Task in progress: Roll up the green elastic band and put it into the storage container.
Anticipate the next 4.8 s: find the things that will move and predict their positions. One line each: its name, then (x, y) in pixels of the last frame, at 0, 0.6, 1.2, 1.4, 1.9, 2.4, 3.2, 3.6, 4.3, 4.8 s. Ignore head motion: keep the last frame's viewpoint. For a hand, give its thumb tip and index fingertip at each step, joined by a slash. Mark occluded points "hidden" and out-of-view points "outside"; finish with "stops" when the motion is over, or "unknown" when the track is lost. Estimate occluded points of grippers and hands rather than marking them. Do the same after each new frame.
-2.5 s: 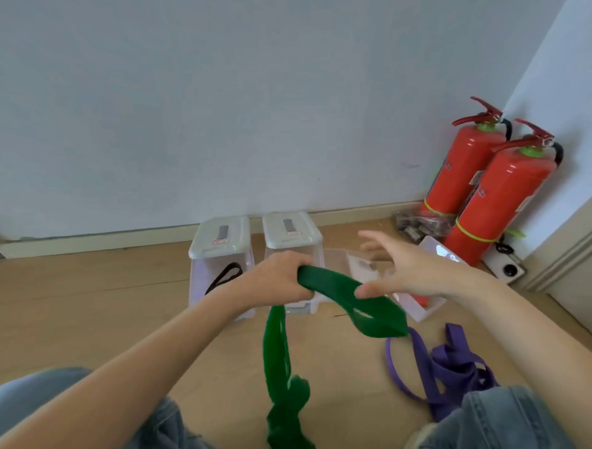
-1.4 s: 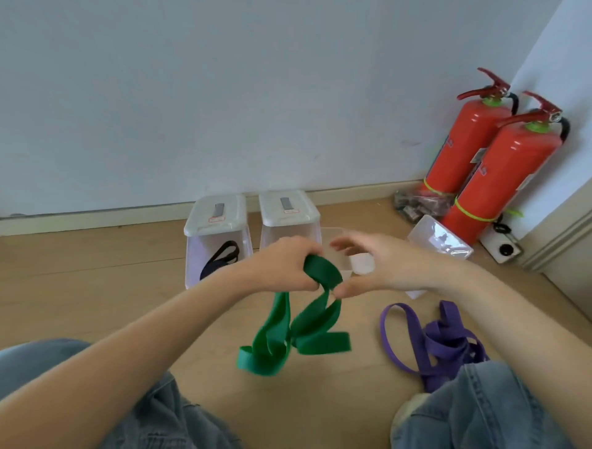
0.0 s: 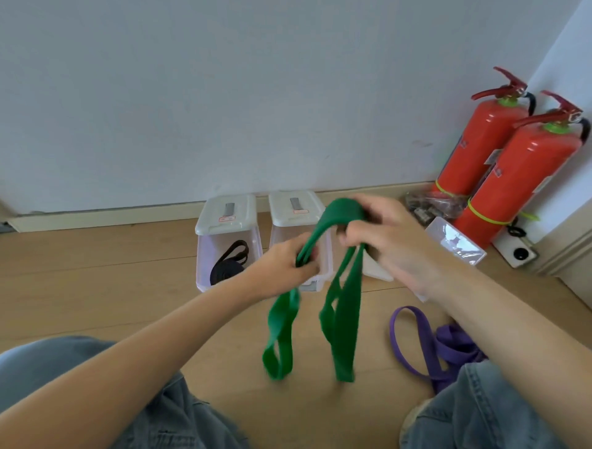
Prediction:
green elastic band: (344, 282) (314, 307) (316, 322) (319, 311) (389, 282) (391, 300) (373, 273) (366, 311) (370, 316) (380, 315)
left hand: (315, 263)/(313, 265) (326, 246)/(319, 243) (306, 265)/(317, 263) (314, 256)/(313, 255) (316, 285)/(330, 266) (289, 284)/(281, 246) (289, 225)/(294, 221) (327, 243)/(330, 227) (325, 232)/(328, 238) (337, 268)/(332, 252)
right hand: (342, 240)/(332, 232) (323, 270)/(325, 253) (330, 298)/(323, 241) (321, 264)/(317, 234) (421, 214)/(417, 199) (366, 221)/(351, 213) (371, 286)/(359, 273) (345, 241)/(346, 209) (344, 237)/(329, 226) (330, 246)/(331, 238)

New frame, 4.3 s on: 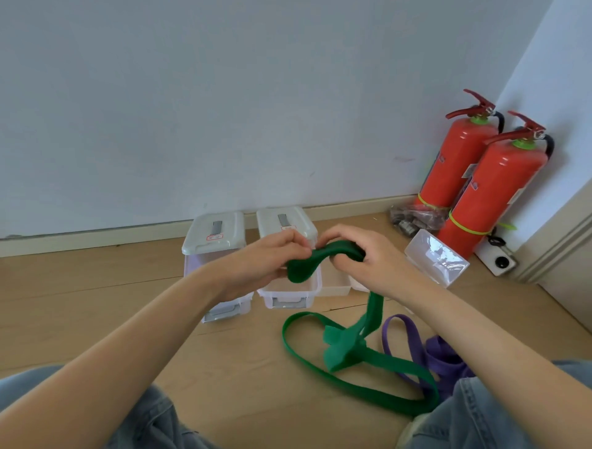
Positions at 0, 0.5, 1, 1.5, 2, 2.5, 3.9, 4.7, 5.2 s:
green elastic band: (356, 333) (366, 332) (348, 334) (344, 348) (339, 336) (310, 332) (308, 274) (311, 247) (301, 218)
left hand: (310, 250)/(313, 256) (322, 287)/(317, 271) (300, 255)/(311, 256) (299, 318)/(308, 297) (301, 259)/(305, 258) (288, 278)/(292, 259) (291, 239)/(297, 227) (293, 237)/(304, 223) (281, 218)/(286, 199)
right hand: (329, 255)/(313, 245) (315, 264)/(316, 257) (302, 267)/(305, 241) (299, 304)/(297, 286) (294, 275)/(313, 255) (286, 282)/(280, 260) (297, 238)/(308, 224) (301, 231)/(311, 207) (300, 239)/(311, 206)

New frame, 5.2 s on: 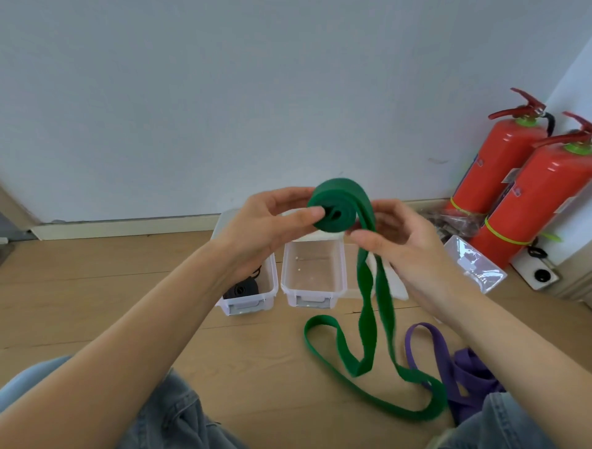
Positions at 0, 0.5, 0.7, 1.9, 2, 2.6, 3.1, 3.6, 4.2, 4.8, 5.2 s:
green elastic band: (344, 218) (348, 220) (352, 235) (345, 226) (344, 235) (343, 227) (351, 244) (358, 270) (346, 233) (338, 223) (340, 235)
left hand: (324, 216)/(328, 197) (330, 220)/(337, 209) (340, 245)/(339, 213) (334, 231)/(338, 218) (338, 250)/(337, 222) (326, 228)/(333, 216) (341, 242)/(346, 225) (345, 277)/(357, 247) (332, 244)/(337, 221) (331, 226)/(332, 204) (326, 238)/(333, 214)
right hand: (345, 239)/(354, 205) (338, 232)/(366, 209) (347, 234)/(344, 206) (357, 225)/(364, 209) (350, 240)/(360, 216) (353, 236)/(365, 208) (372, 226)/(363, 198) (347, 264)/(345, 237) (365, 234)/(372, 209) (357, 224)/(368, 202) (351, 242)/(358, 199)

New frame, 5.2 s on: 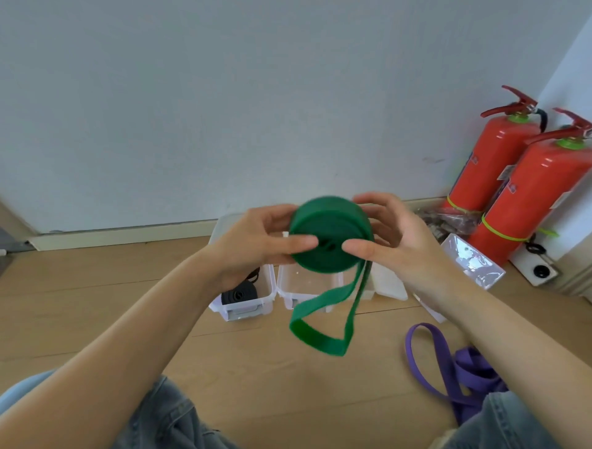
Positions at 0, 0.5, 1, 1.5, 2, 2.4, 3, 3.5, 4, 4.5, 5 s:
green elastic band: (330, 238) (339, 267) (336, 245) (337, 275) (330, 228) (340, 266) (349, 283) (348, 282) (368, 273) (321, 279) (306, 272)
left hand: (316, 241)/(324, 217) (328, 270)/(336, 241) (324, 258)/(332, 215) (332, 281)/(343, 247) (304, 227)/(311, 214) (324, 270)/(337, 247) (330, 265)/(337, 253) (335, 264)/(343, 246) (349, 272)/(352, 263) (313, 276)/(313, 281) (282, 283)/(280, 264)
right hand: (340, 245)/(347, 202) (332, 262)/(334, 221) (348, 243)/(348, 207) (344, 268)/(339, 227) (346, 240)/(360, 208) (336, 259)/(333, 218) (342, 259)/(338, 231) (335, 266)/(332, 236) (381, 251)/(379, 237) (313, 305)/(326, 264) (301, 287)/(317, 267)

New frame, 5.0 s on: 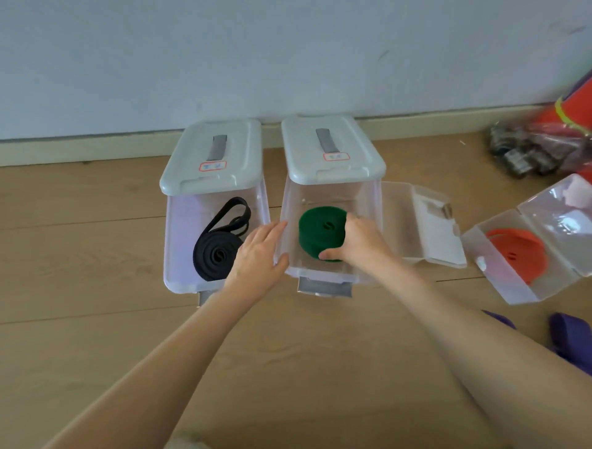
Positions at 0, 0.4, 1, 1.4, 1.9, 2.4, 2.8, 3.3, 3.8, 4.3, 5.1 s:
green elastic band: (324, 231) (315, 246) (314, 246) (310, 238) (416, 233) (502, 279) (529, 274) (525, 266) (481, 229) (400, 233) (410, 256)
small clear box with white hinged lid: (419, 224) (419, 224) (419, 224) (419, 224) (419, 224) (410, 223) (422, 228) (428, 236) (440, 242) (440, 244) (452, 245)
left hand: (285, 251)/(283, 218) (285, 252)/(282, 218) (287, 254)/(283, 221) (286, 254)/(282, 223) (326, 251)/(329, 222) (436, 257)/(437, 241) (443, 257)/(435, 262) (454, 272)/(446, 253) (428, 283)/(431, 250) (391, 300)/(377, 274) (397, 282)/(391, 252)
right hand: (315, 256)/(341, 222) (317, 269)/(338, 226) (300, 268)/(330, 220) (294, 255)/(327, 219) (397, 251)/(439, 210) (490, 284)/(516, 262) (525, 282)/(551, 257) (521, 277)/(550, 245) (478, 245)/(503, 208) (384, 248)/(423, 230) (413, 260)/(418, 258)

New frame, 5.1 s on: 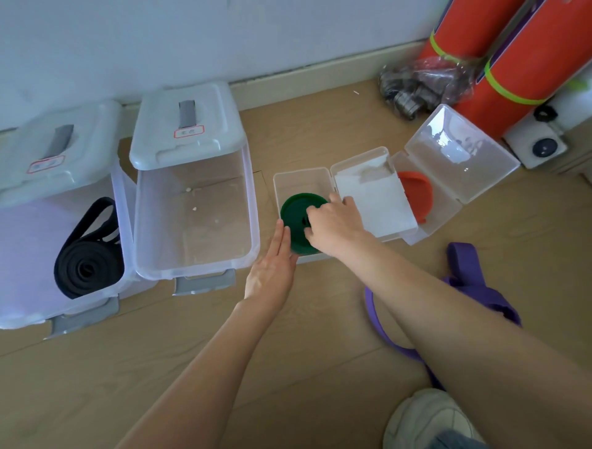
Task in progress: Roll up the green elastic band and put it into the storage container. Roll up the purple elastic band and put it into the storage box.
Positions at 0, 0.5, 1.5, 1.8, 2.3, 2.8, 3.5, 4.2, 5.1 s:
green elastic band: (302, 220) (310, 230) (310, 230) (310, 230) (310, 230) (310, 230) (310, 230) hidden hidden
purple elastic band: (467, 292) (467, 292) (469, 310) (457, 362) outside hidden outside outside outside
left hand: (294, 250)/(285, 220) (299, 320)/(308, 281) (359, 333)/(341, 252) (430, 340)/(421, 266) unknown
right hand: (305, 223)/(312, 220) (359, 284)/(380, 260) (361, 280)/(366, 281) (399, 318)/(440, 341) unknown

